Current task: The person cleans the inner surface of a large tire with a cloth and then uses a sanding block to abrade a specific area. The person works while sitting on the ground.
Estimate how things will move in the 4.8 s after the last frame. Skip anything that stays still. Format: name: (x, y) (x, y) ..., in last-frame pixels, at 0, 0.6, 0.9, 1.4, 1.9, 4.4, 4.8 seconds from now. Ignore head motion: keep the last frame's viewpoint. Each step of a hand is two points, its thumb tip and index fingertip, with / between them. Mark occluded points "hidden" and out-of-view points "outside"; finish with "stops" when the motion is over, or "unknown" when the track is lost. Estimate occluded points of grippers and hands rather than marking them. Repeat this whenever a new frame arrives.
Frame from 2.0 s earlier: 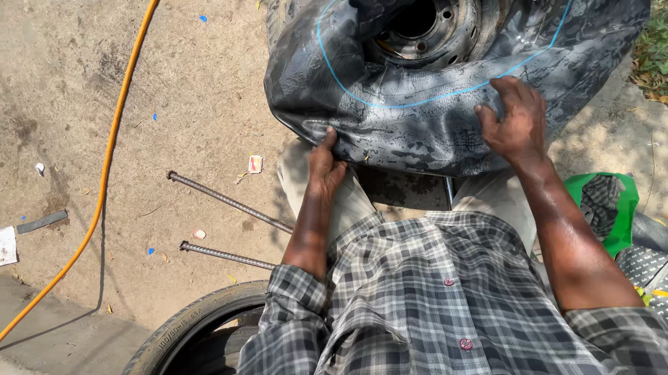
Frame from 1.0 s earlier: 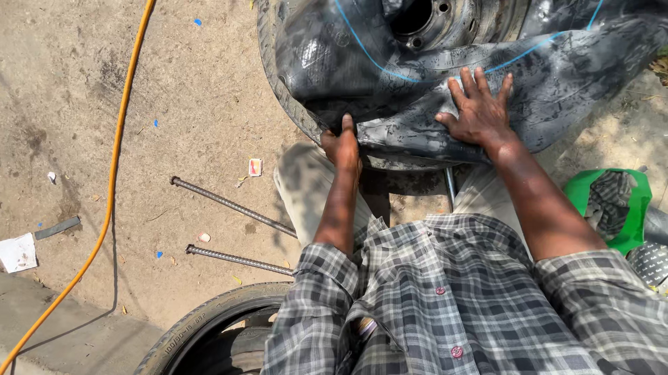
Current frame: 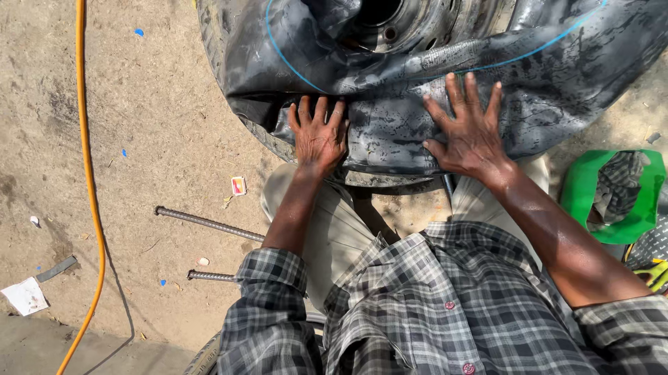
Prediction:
black rubber inner tube with blue stripe: (407, 94) (430, 89) (438, 112) stops
grey checked cloth: (618, 185) (618, 185) (618, 185) (596, 149) outside (151, 296) (347, 220)
left hand: (352, 118)/(345, 96) (367, 121)/(361, 96) (315, 155)/(299, 139) (269, 231)/(264, 225) (247, 208)/(247, 195) outside (193, 266)/(201, 253)
right hand: (420, 140)/(427, 92) (458, 159)/(473, 118) (643, 216)/(662, 204) (625, 184)/(633, 178) outside (366, 268)/(347, 258) (394, 246)/(396, 217)

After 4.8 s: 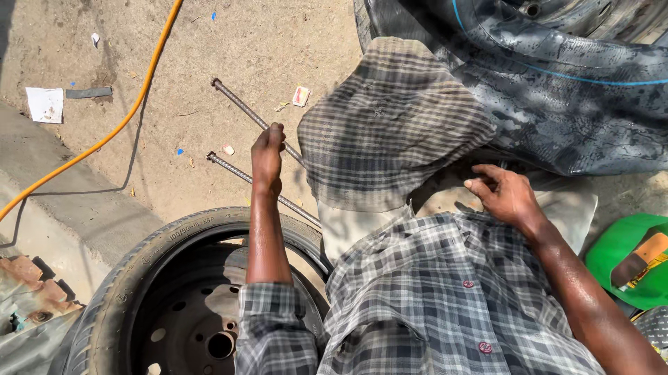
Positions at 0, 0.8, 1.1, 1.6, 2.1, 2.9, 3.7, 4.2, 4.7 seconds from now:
black rubber inner tube with blue stripe: (564, 94) (556, 94) (570, 103) (649, 45) (548, 71) (526, 47) (523, 63) (522, 46) (525, 55)
left hand: (277, 128)/(279, 128) (405, 92)/(397, 101) (436, 68)/(440, 79) outside/(464, 5) (406, 81)/(398, 85) (446, 36)/(442, 20) (452, 15)/(438, 4) (435, 16)/outside (419, 52)/(414, 34)
right hand: (458, 196)/(467, 177) (506, 167)/(499, 129) (535, 156)/(541, 119) (586, 139)/(577, 92) (512, 163)/(531, 120) (507, 86)/(527, 51) (523, 73)/(529, 56) (516, 62)/(535, 41) (499, 103)/(509, 79)

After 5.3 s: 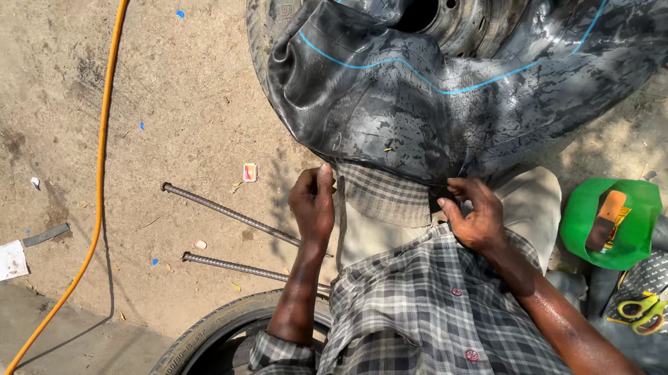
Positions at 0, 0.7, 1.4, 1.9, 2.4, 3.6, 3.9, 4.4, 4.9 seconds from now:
black rubber inner tube with blue stripe: (438, 104) (443, 111) (436, 116) (425, 119) (417, 114) (433, 96) (442, 105) (451, 114) (449, 125)
left hand: (327, 167)/(332, 176) (350, 167)/(357, 180) (344, 166)/(345, 171) (353, 167)/(358, 173) (355, 159)/(354, 170) (386, 166)/(345, 133) (395, 172)/(343, 132) (398, 171)/(346, 132) (401, 172)/(355, 130)
right hand: (428, 199)/(438, 177) (413, 218)/(410, 187) (434, 207)/(426, 177) (417, 187)/(412, 162) (398, 177)/(381, 169) (395, 126)/(387, 103) (435, 159)/(438, 141) (448, 224)/(445, 213) (469, 242)/(470, 223)

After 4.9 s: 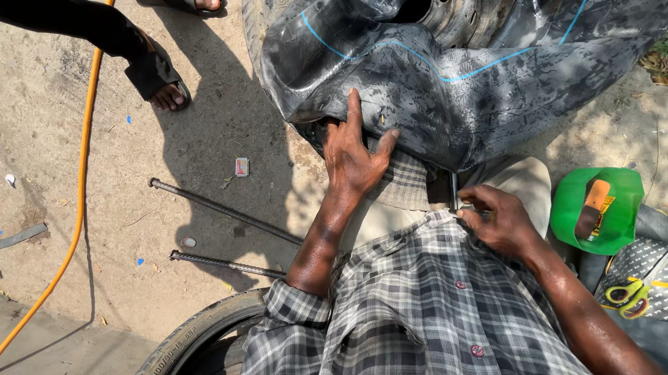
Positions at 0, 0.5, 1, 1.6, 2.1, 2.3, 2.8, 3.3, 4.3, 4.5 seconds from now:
black rubber inner tube with blue stripe: (444, 89) (439, 84) (437, 81) (419, 65) (430, 73) (432, 60) (430, 61) (433, 69) (440, 61) (427, 64)
grey checked cloth: (404, 182) (423, 184) (456, 208) (443, 126) (438, 124) (425, 132) (427, 109) (443, 113) (438, 112) (432, 119)
left hand: (396, 138)/(351, 95) (396, 138)/(343, 92) (398, 138)/(340, 98) (391, 141)/(335, 97) (395, 141)/(338, 94) (397, 141)/(338, 91) (390, 161)/(336, 92) (390, 139)/(339, 93) (396, 139)/(346, 92) (390, 145)/(340, 95)
right hand: (461, 214)/(461, 197) (462, 193)/(460, 182) (548, 248)/(530, 231) (408, 112)/(395, 87) (409, 135)/(405, 117) (420, 108)/(407, 89) (401, 146)/(375, 120) (405, 124)/(380, 100) (406, 147)/(384, 124) (415, 149)/(394, 133)

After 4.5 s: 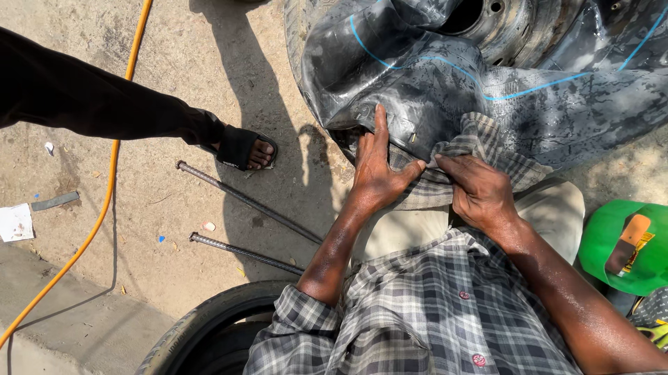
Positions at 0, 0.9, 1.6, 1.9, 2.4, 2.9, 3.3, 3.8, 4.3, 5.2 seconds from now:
black rubber inner tube with blue stripe: (475, 89) (342, 76) (472, 92) (478, 95) (480, 90) (484, 87) (497, 87) (488, 89) (486, 82) (478, 88)
grey checked cloth: (475, 151) (379, 136) (444, 164) (462, 146) (468, 143) (460, 141) (439, 143) (453, 168) (454, 169) (415, 132)
left hand: (423, 167)/(378, 108) (432, 119)/(427, 114) (397, 112)/(393, 102) (384, 122)/(360, 115) (380, 120)/(358, 110) (381, 121)/(357, 109) (384, 123)/(362, 110) (382, 123)/(362, 111) (381, 122)/(361, 110) (375, 120)/(359, 110)
right hand: (449, 174)/(429, 156) (460, 175)/(442, 163) (451, 166)/(436, 148) (427, 167)/(412, 143) (424, 177)/(413, 152) (439, 151)/(431, 126) (420, 157)/(415, 117) (459, 132)/(457, 110) (434, 135)/(454, 103) (390, 166)/(383, 117)

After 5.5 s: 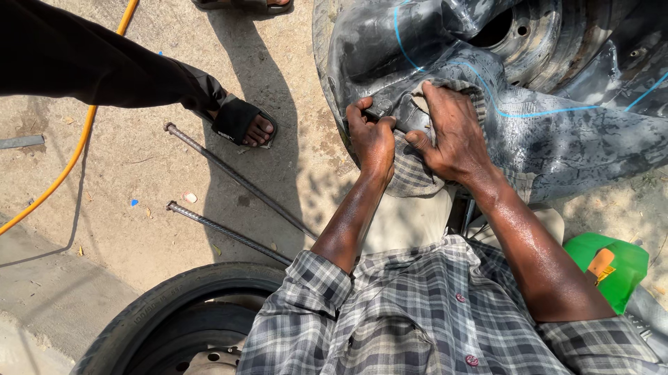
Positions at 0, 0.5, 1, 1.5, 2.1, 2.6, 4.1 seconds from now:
black rubber inner tube with blue stripe: (499, 99) (489, 103) (486, 96) (485, 96) (504, 95) (507, 93) (494, 95)
grey checked cloth: (438, 141) (443, 178) (454, 148) (441, 176) (461, 178) (475, 167) (452, 134)
left hand: (388, 118)/(370, 99) (388, 118)/(372, 96) (382, 117)/(368, 96) (381, 119)/(366, 96) (416, 132)/(404, 110) (429, 135)/(427, 127) (398, 119)/(394, 134)
right hand: (408, 139)/(429, 85) (455, 149)/(470, 131) (408, 175)/(406, 143) (459, 156)/(463, 130) (474, 157)/(479, 139) (467, 163)/(475, 148) (438, 146)/(426, 129)

